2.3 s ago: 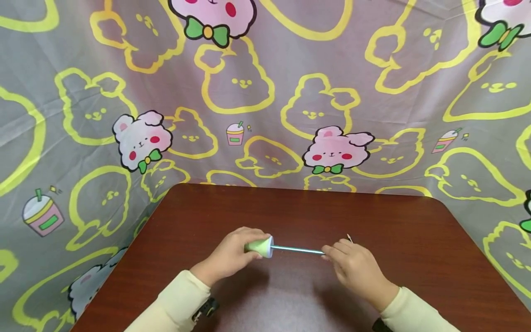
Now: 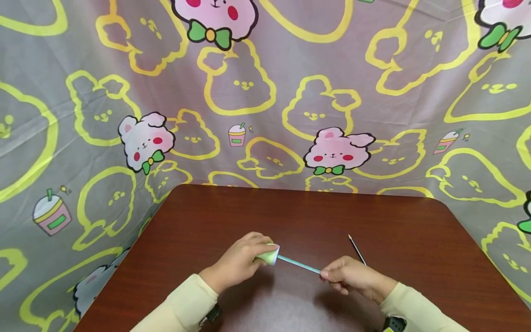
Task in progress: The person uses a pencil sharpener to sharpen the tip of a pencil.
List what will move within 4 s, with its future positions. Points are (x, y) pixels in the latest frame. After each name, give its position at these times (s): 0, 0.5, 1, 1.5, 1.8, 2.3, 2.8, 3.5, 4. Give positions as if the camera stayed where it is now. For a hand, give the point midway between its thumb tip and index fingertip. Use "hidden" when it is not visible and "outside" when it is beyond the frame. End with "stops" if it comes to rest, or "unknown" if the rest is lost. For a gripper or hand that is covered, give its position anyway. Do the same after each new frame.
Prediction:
green pencil sharpener: (268, 255) (262, 249) (263, 248) (265, 248) (264, 247) (265, 249) (263, 245) (264, 249) (267, 249)
teal pencil: (300, 265) (300, 253) (300, 253) (300, 252) (300, 249) (301, 252) (300, 245) (300, 251) hidden
right hand: (321, 278) (320, 257) (315, 258) (317, 258) (317, 255) (317, 257) (317, 246) (316, 258) unknown

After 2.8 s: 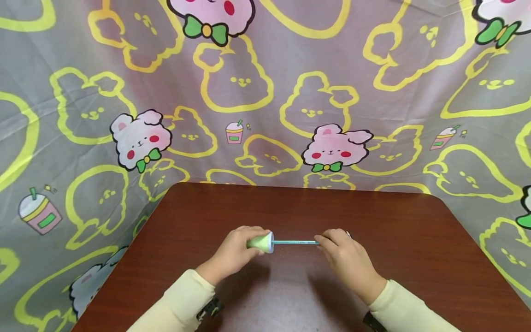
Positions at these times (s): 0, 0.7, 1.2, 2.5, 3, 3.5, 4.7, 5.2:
right hand: (315, 243) (315, 256) unknown

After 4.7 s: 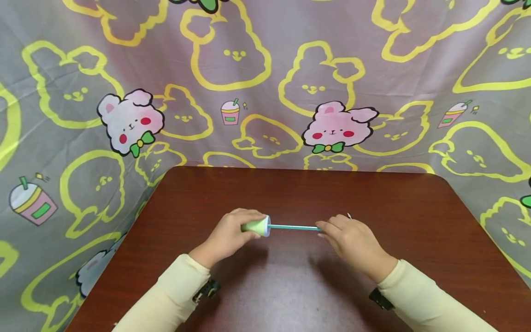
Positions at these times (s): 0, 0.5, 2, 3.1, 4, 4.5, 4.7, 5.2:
teal pencil: (295, 228) (296, 233) (297, 228) (297, 230) (295, 229) (297, 239) stops
right hand: (317, 229) (317, 243) (319, 227) (326, 228) (314, 228) (315, 249) (316, 247) (313, 243)

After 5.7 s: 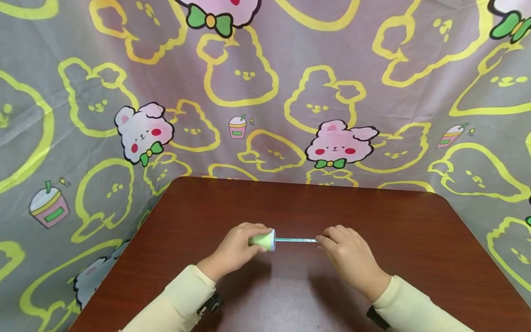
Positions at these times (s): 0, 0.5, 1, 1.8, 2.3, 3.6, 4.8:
green pencil sharpener: (263, 240) (268, 242) (269, 240) (255, 225) (255, 229) (262, 236) (265, 234)
teal pencil: (298, 241) (299, 249) (301, 247) (308, 237) (311, 231) (310, 222) (307, 224)
left hand: (269, 241) (271, 244) (273, 243) (258, 227) (258, 231) (265, 236) (269, 235)
right hand: (315, 241) (316, 258) (317, 257) (329, 249) (329, 245) (324, 240) (317, 238)

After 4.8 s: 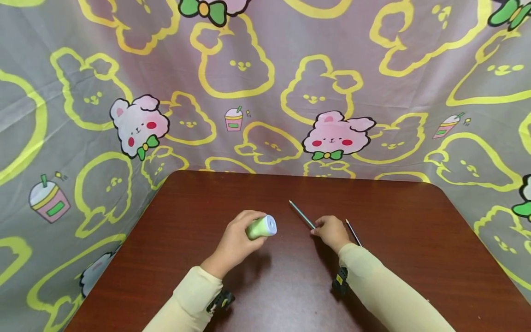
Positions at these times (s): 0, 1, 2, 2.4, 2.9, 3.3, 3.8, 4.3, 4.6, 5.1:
right hand: (314, 230) (314, 235) (309, 229) (320, 230) (343, 236) (359, 241) (368, 249) (373, 258) (374, 263) (372, 267)

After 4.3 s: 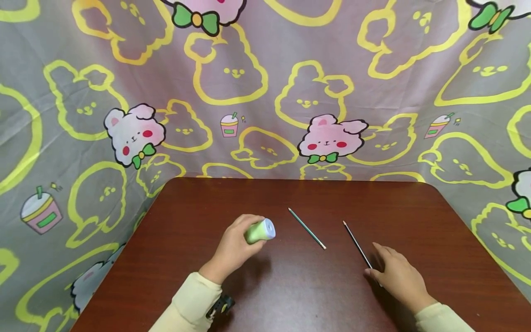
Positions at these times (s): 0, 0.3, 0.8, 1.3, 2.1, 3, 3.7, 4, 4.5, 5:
green pencil sharpener: (261, 231) (261, 231) (263, 232) (264, 232) (264, 230) (263, 232) (264, 237) (265, 238) (266, 238) (269, 244)
dark blue pencil: (362, 252) (362, 252) (362, 252) (363, 255) (362, 251) (351, 235) (337, 231) (327, 238) (320, 246) (313, 251)
left hand: (265, 231) (266, 232) (267, 233) (268, 232) (268, 231) (267, 232) (269, 237) (270, 238) (271, 238) (273, 244)
right hand: (370, 259) (371, 264) (369, 268) (372, 267) (376, 266) (368, 251) (362, 240) (353, 243) (345, 248) (340, 248)

